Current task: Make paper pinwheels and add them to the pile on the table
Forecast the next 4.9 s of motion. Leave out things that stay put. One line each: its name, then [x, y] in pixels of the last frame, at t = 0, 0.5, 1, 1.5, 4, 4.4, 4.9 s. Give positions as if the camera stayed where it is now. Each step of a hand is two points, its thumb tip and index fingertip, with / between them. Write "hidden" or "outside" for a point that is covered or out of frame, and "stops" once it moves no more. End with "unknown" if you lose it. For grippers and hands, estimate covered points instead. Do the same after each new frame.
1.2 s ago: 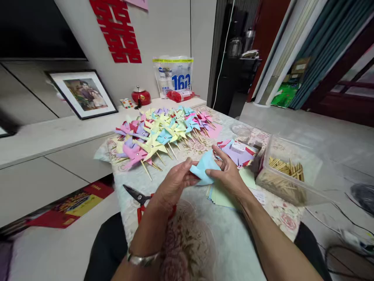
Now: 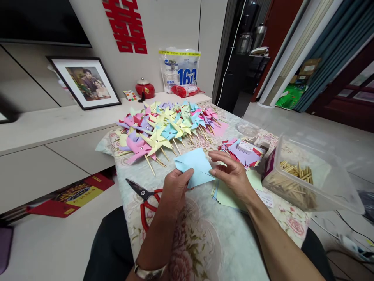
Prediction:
light blue pinwheel paper: [196, 167] [195, 168] [196, 169] [202, 171] [187, 167] [188, 168] [193, 169]
left hand: [197, 168]/[196, 169] [196, 169]/[196, 169] [198, 170]/[198, 170] [205, 172]/[203, 171] unknown
right hand: [211, 171]/[209, 156] [211, 171]/[205, 166] [211, 172]/[205, 167] [208, 172]/[206, 163] [203, 177]/[201, 182] [203, 179]/[202, 183] [214, 163]/[211, 156]

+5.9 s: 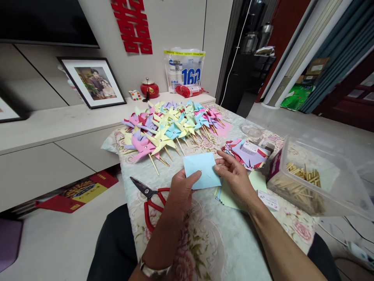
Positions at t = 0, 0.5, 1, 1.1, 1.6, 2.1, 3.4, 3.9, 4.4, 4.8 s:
light blue pinwheel paper: [202, 170] [208, 164] [212, 162] [207, 166] [209, 176] [211, 184] [202, 175] [196, 168] stops
left hand: [206, 170]/[203, 165] [202, 170]/[194, 165] [197, 167]/[192, 164] [190, 162]/[191, 162] [182, 157]/[201, 164] [207, 175]/[210, 175] [206, 171]/[203, 172] [201, 168]/[196, 171] unknown
right hand: [215, 166]/[216, 151] [217, 166]/[221, 148] [218, 166]/[222, 149] [218, 167]/[218, 151] [220, 166]/[219, 151] [218, 169]/[216, 154] [213, 171]/[211, 166] [203, 182]/[197, 184] [201, 185]/[194, 187] [202, 182]/[201, 187]

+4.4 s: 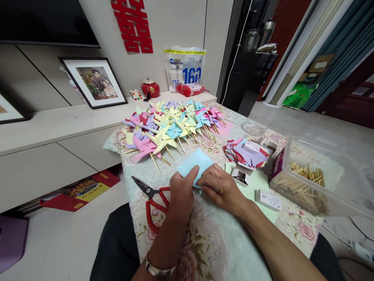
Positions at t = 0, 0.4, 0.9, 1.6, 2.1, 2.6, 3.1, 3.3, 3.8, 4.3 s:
light blue pinwheel paper: [196, 165] [197, 165] [201, 167] [203, 168] [204, 168] [208, 176] [211, 179] [211, 179] [213, 173] [208, 172]
right hand: [202, 185]/[196, 187] [203, 182]/[202, 186] [209, 175]/[210, 180] [212, 175]/[213, 179] [211, 175]/[213, 179] [219, 164]/[221, 148] [214, 172]/[219, 151] [212, 178]/[218, 151] [215, 174]/[221, 148] [213, 174]/[216, 150]

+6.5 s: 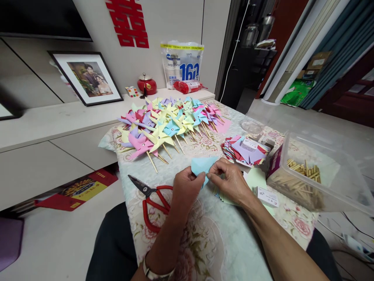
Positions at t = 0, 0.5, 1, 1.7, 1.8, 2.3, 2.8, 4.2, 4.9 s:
light blue pinwheel paper: [203, 167] [204, 168] [208, 177] [213, 184] [213, 184] [214, 179] [209, 170] [201, 170] [201, 172]
left hand: [206, 173]/[205, 175] [207, 175]/[206, 176] [210, 180]/[210, 178] [211, 189]/[214, 189] [211, 190]/[214, 190] [209, 174]/[210, 183] [215, 173]/[212, 170] [204, 171]/[203, 171] [206, 174]/[203, 177]
right hand: [210, 174]/[212, 179] [210, 174]/[212, 179] [217, 166]/[217, 147] [215, 187]/[205, 159] [216, 188]/[205, 159] [216, 182]/[209, 153] [211, 171]/[214, 148] [211, 179]/[206, 177] [208, 177]/[211, 179]

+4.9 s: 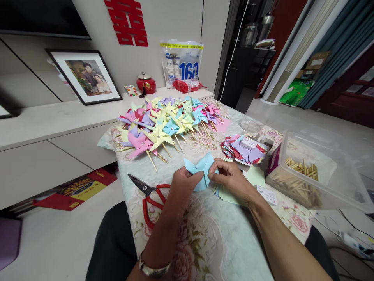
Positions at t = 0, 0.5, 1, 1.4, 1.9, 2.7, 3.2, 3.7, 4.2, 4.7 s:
light blue pinwheel paper: [201, 171] [202, 171] [202, 172] [202, 171] [202, 172] [203, 174] [204, 175] [204, 175] [210, 181] [213, 188]
left hand: [206, 172]/[202, 175] [207, 172]/[203, 175] [208, 173]/[204, 174] [206, 173]/[202, 176] [208, 174]/[203, 177] [211, 175]/[205, 178] [211, 176]/[206, 178] [211, 176]/[206, 179] [212, 184]/[210, 182] [213, 191]/[214, 191]
right hand: [208, 175]/[211, 178] [209, 175]/[210, 178] [210, 176]/[210, 178] [210, 175]/[211, 177] [209, 175]/[211, 178] [209, 176]/[213, 179] [211, 177]/[214, 179] [209, 176]/[214, 179] [220, 168]/[218, 144] [217, 188]/[204, 160]

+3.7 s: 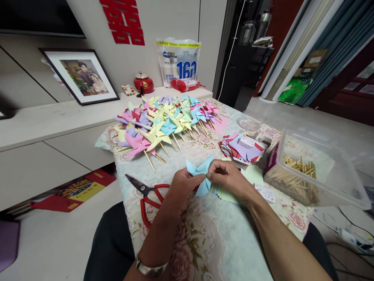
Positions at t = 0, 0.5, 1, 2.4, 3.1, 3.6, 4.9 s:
light blue pinwheel paper: [202, 174] [208, 180] [210, 187] [205, 166] [204, 170] [198, 168] [197, 169]
left hand: [209, 175]/[204, 178] [210, 184]/[208, 182] [211, 190]/[211, 190] [211, 168]/[208, 165] [208, 170]/[206, 164] [197, 166]/[198, 165] [202, 170]/[201, 168]
right hand: [207, 175]/[212, 178] [218, 167]/[216, 143] [215, 187]/[201, 159] [209, 166]/[213, 145] [207, 169]/[207, 149] [212, 171]/[205, 160] [210, 178]/[205, 173]

